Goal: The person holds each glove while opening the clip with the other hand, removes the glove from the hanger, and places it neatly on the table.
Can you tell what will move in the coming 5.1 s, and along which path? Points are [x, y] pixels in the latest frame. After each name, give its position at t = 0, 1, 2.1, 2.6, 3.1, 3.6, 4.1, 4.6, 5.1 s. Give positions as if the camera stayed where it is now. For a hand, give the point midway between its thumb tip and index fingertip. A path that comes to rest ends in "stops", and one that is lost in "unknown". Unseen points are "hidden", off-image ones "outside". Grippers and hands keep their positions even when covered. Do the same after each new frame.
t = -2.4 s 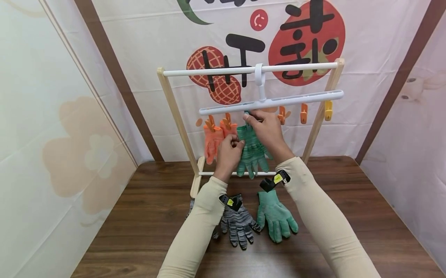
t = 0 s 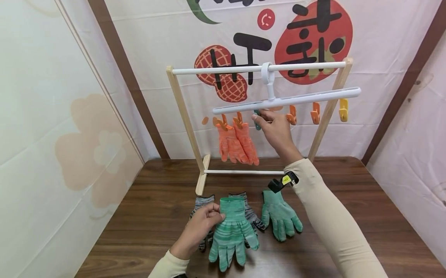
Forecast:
green striped glove: [233, 230] [220, 262] stops
orange glove: [245, 144] [245, 144] [245, 144] [245, 144] [245, 144] [245, 144] [245, 144] [245, 144] [236, 143]
left hand: [214, 213] [202, 249] [200, 227] [216, 187] [220, 186] [221, 188] [223, 176] [223, 162] [224, 153]
right hand: [245, 112] [245, 113] [245, 114] [242, 115] [242, 118] [241, 124] [240, 131] [235, 130] [233, 127]

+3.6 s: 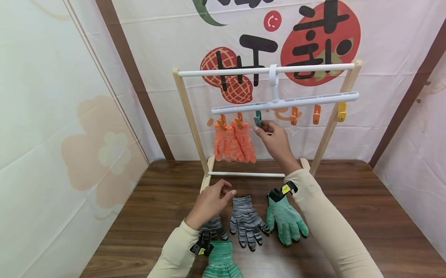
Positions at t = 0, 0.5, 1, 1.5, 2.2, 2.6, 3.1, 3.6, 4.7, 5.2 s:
orange glove: [243, 143] [243, 143] [243, 143] [241, 143] [240, 142] [240, 145] [239, 149] [242, 151] [244, 152] [243, 157]
left hand: [225, 189] [227, 177] [227, 163] [228, 154] [230, 145] [230, 144] [230, 141] [228, 138] [225, 138] [226, 141]
right hand: [246, 126] [245, 132] [240, 132] [238, 129] [234, 123] [231, 121] [228, 119] stops

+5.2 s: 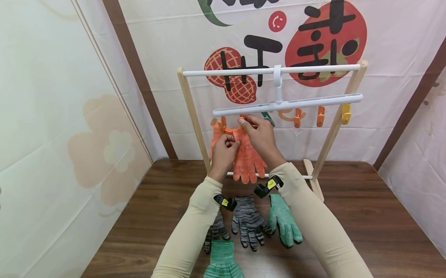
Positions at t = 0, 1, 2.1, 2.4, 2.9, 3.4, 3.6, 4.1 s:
orange glove: [247, 158] [252, 191] [267, 242] [270, 253] [269, 260] stops
left hand: [229, 141] [237, 174] [248, 222] [251, 236] [252, 246] [252, 244] [253, 245] [251, 242]

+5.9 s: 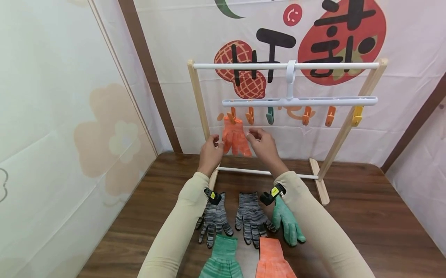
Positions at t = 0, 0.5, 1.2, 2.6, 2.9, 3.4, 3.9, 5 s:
orange glove: [235, 137] [237, 139] [237, 139] [238, 147] [239, 148] [241, 148] [240, 152] [239, 158]
left hand: [213, 138] [216, 134] [218, 130] [219, 133] [219, 134] [221, 130] [221, 131] [220, 136]
right hand: [238, 132] [235, 131] [233, 129] [228, 117] [225, 115] [224, 115] [222, 113] [220, 116]

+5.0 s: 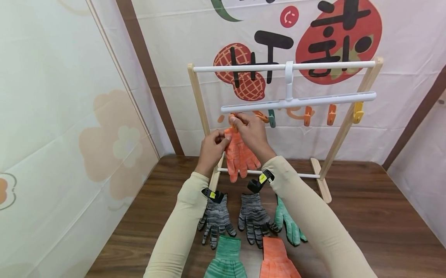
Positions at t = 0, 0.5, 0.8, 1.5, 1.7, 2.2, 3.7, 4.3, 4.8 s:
orange glove: [240, 155] [239, 157] [238, 158] [234, 165] [244, 181] [279, 222] [318, 270] stops
left hand: [221, 137] [220, 141] [218, 143] [218, 153] [229, 167] [263, 201] [310, 248] [296, 254] [295, 254]

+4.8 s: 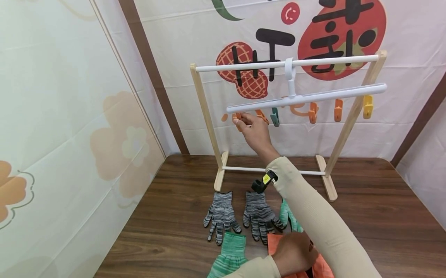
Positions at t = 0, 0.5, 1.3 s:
white clip hanger: [300, 99] [298, 99] [290, 99]

